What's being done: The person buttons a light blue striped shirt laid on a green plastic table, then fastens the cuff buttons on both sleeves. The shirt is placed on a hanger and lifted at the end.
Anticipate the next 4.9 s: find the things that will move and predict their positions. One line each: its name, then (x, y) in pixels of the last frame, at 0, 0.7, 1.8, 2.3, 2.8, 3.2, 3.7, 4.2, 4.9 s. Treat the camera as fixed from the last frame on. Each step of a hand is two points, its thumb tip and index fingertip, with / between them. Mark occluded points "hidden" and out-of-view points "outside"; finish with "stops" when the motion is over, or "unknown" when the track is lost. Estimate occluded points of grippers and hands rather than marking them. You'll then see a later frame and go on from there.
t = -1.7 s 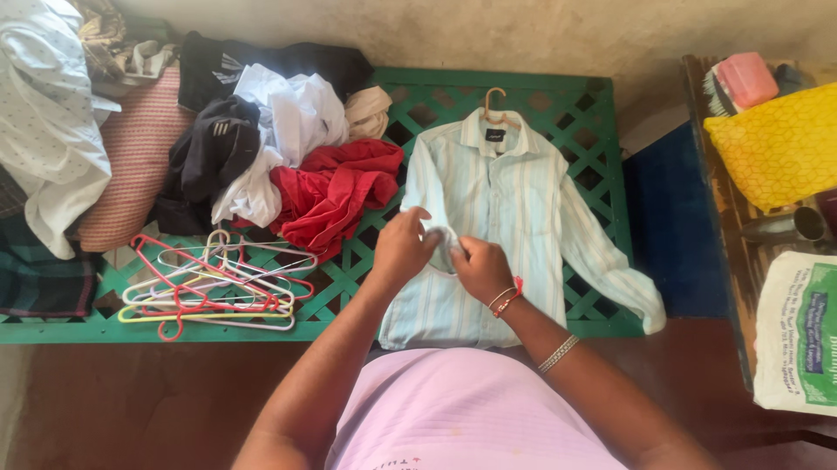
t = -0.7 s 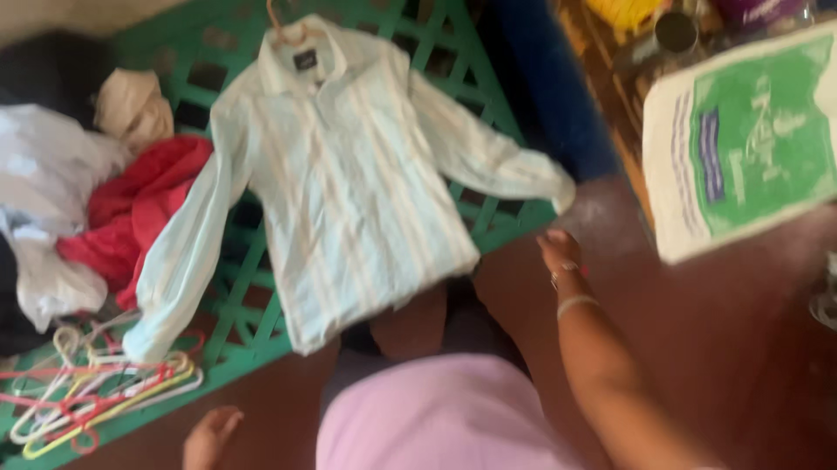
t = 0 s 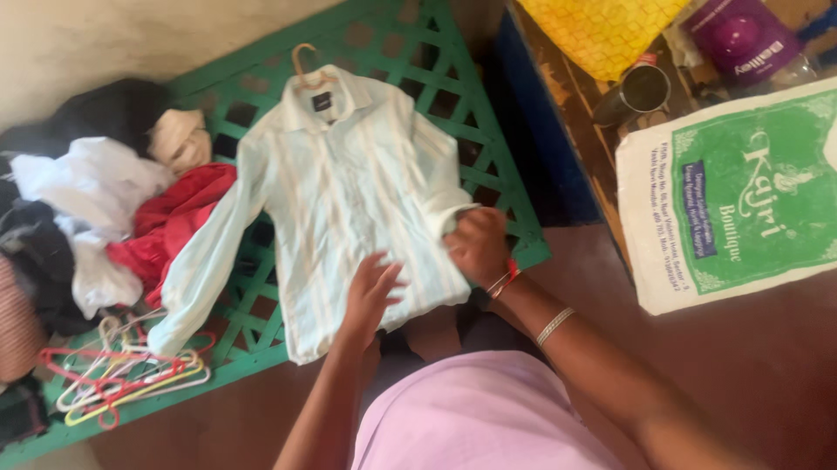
light blue striped shirt: (360, 202) (347, 205) (337, 222) (336, 224) (347, 213) (331, 225) (328, 223) (340, 230) (344, 221)
left hand: (393, 269)/(387, 255) (367, 258)/(370, 248) (367, 264)/(370, 263) (372, 257)/(381, 256) (301, 255)/(306, 260) (345, 291)/(349, 277) (342, 277)/(352, 266) (412, 310)/(415, 294) (452, 280)/(456, 274)
right hand: (455, 242)/(453, 242) (392, 264)/(403, 253) (383, 271)/(382, 273) (367, 291)/(364, 299) (410, 318)/(412, 304) (344, 279)/(341, 253) (391, 321)/(397, 259) (508, 257)/(505, 246) (522, 259)/(519, 250)

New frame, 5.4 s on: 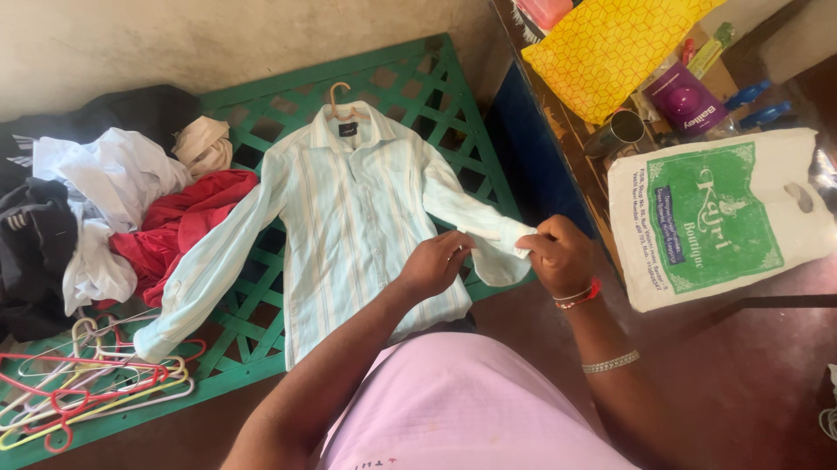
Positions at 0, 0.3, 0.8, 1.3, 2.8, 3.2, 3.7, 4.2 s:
light blue striped shirt: (364, 215) (367, 221) (367, 221) (356, 228) (353, 230) (363, 232) stops
left hand: (468, 251)/(469, 246) (478, 257)/(483, 244) (453, 236)/(456, 224) (443, 228)/(441, 231) (430, 225)/(433, 226) (441, 241)/(440, 237) (444, 248)/(446, 248) (443, 254)/(444, 252)
right hand: (533, 239)/(520, 243) (527, 227)/(509, 225) (475, 249)/(474, 239) (445, 230)/(453, 199) (437, 240)/(444, 232) (446, 259)/(454, 252) (453, 256)/(460, 244) (446, 258)/(458, 250)

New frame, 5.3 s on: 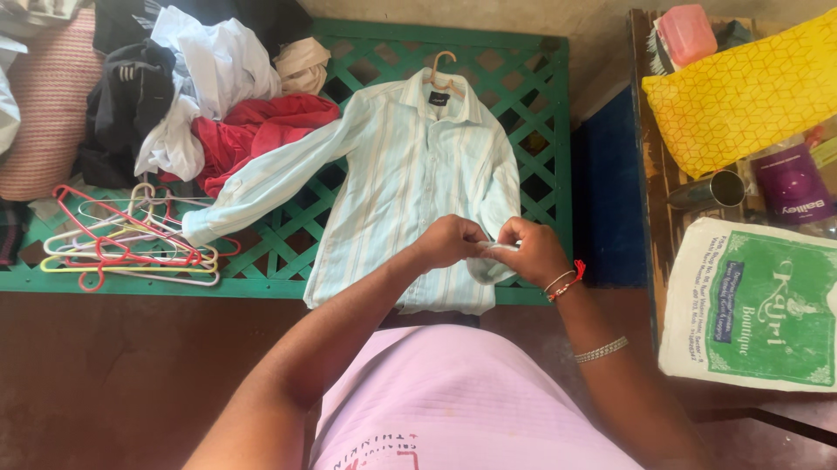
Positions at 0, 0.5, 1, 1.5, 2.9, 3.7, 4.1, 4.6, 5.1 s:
light blue striped shirt: (418, 191) (420, 190) (421, 191) (422, 192) (432, 185) (439, 185) (448, 185) (459, 184) (443, 182)
left hand: (486, 255)/(483, 251) (484, 256)/(479, 252) (483, 238)/(480, 239) (476, 238)/(470, 236) (490, 258)/(489, 252) (516, 263)/(511, 264) (542, 253)/(544, 257) (532, 246)/(522, 248) (510, 260)/(522, 242)
right hand: (486, 253)/(504, 244) (487, 255)/(496, 242) (482, 248)/(483, 243) (482, 257)/(479, 240) (512, 256)/(512, 247) (570, 283)/(584, 283) (566, 287)/(572, 273) (579, 279)/(572, 281) (544, 266)/(554, 265)

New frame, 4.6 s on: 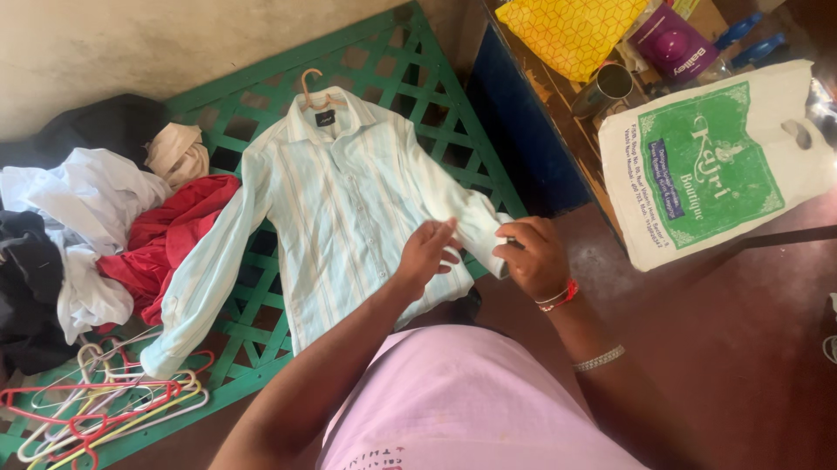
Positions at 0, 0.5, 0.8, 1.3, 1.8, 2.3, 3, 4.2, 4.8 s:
light blue striped shirt: (353, 213) (341, 216) (340, 214) (337, 216) (339, 215) (347, 211) (346, 202) (344, 204) (347, 196)
left hand: (456, 230)/(453, 232) (442, 253)/(444, 232) (421, 260)/(422, 240) (430, 265)/(426, 260) (418, 268)/(425, 258) (425, 277)/(417, 255) (362, 289)/(356, 283) (355, 248)/(309, 238) (347, 255)/(315, 239)
right hand: (506, 245)/(499, 252) (470, 248)/(476, 245) (469, 249)/(468, 251) (464, 248)/(465, 244) (445, 265)/(451, 256) (551, 201)/(548, 193) (574, 69)/(573, 41) (358, 135)/(357, 128) (352, 110)/(352, 91)

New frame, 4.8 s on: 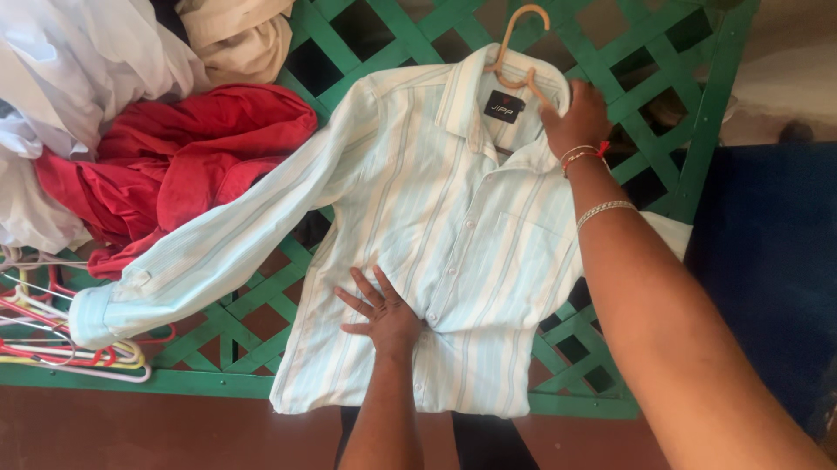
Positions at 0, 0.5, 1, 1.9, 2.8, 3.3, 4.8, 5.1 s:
light blue striped shirt: (451, 242) (440, 291) outside hidden hidden hidden hidden outside
tan plastic hanger: (506, 63) (504, 141) outside hidden hidden hidden hidden hidden
left hand: (400, 313)/(372, 268) (433, 337)/(376, 284) outside unknown
right hand: (544, 111)/(569, 82) (553, 184)/(574, 175) outside unknown

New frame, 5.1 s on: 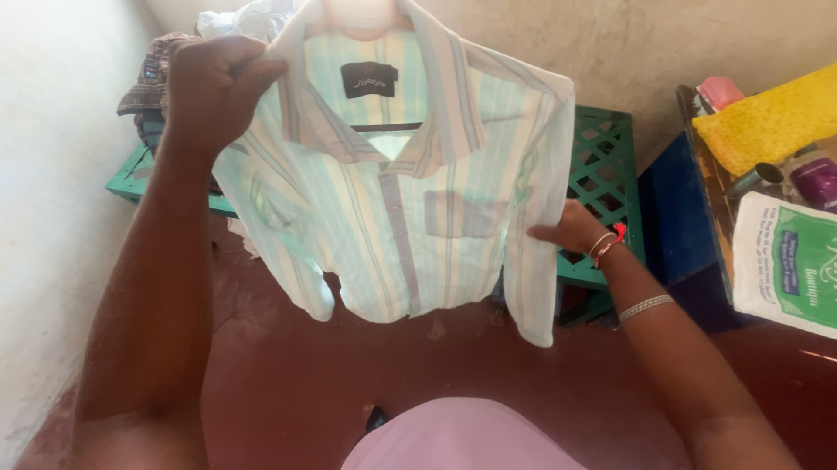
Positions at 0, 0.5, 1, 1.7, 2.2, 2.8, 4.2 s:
light blue striped shirt: (399, 202) (328, 202) (400, 211) (455, 217) (459, 211) (483, 209) (483, 229)
tan plastic hanger: (364, 26) (248, 11) (399, 51) (450, 69) (501, 64) (505, 72) (486, 124)
left hand: (273, 64)/(262, 69) (171, 64)/(168, 56) (334, 82)/(328, 88) (311, 166)/(306, 165) (303, 153)/(305, 149) (312, 181)/(311, 179) (367, 167)/(365, 166)
right hand: (530, 233)/(531, 217) (650, 191)/(651, 189) (530, 101)/(542, 75) (518, 104)/(524, 88) (560, 106)/(564, 88) (569, 107)/(579, 95) (547, 152)/(553, 137)

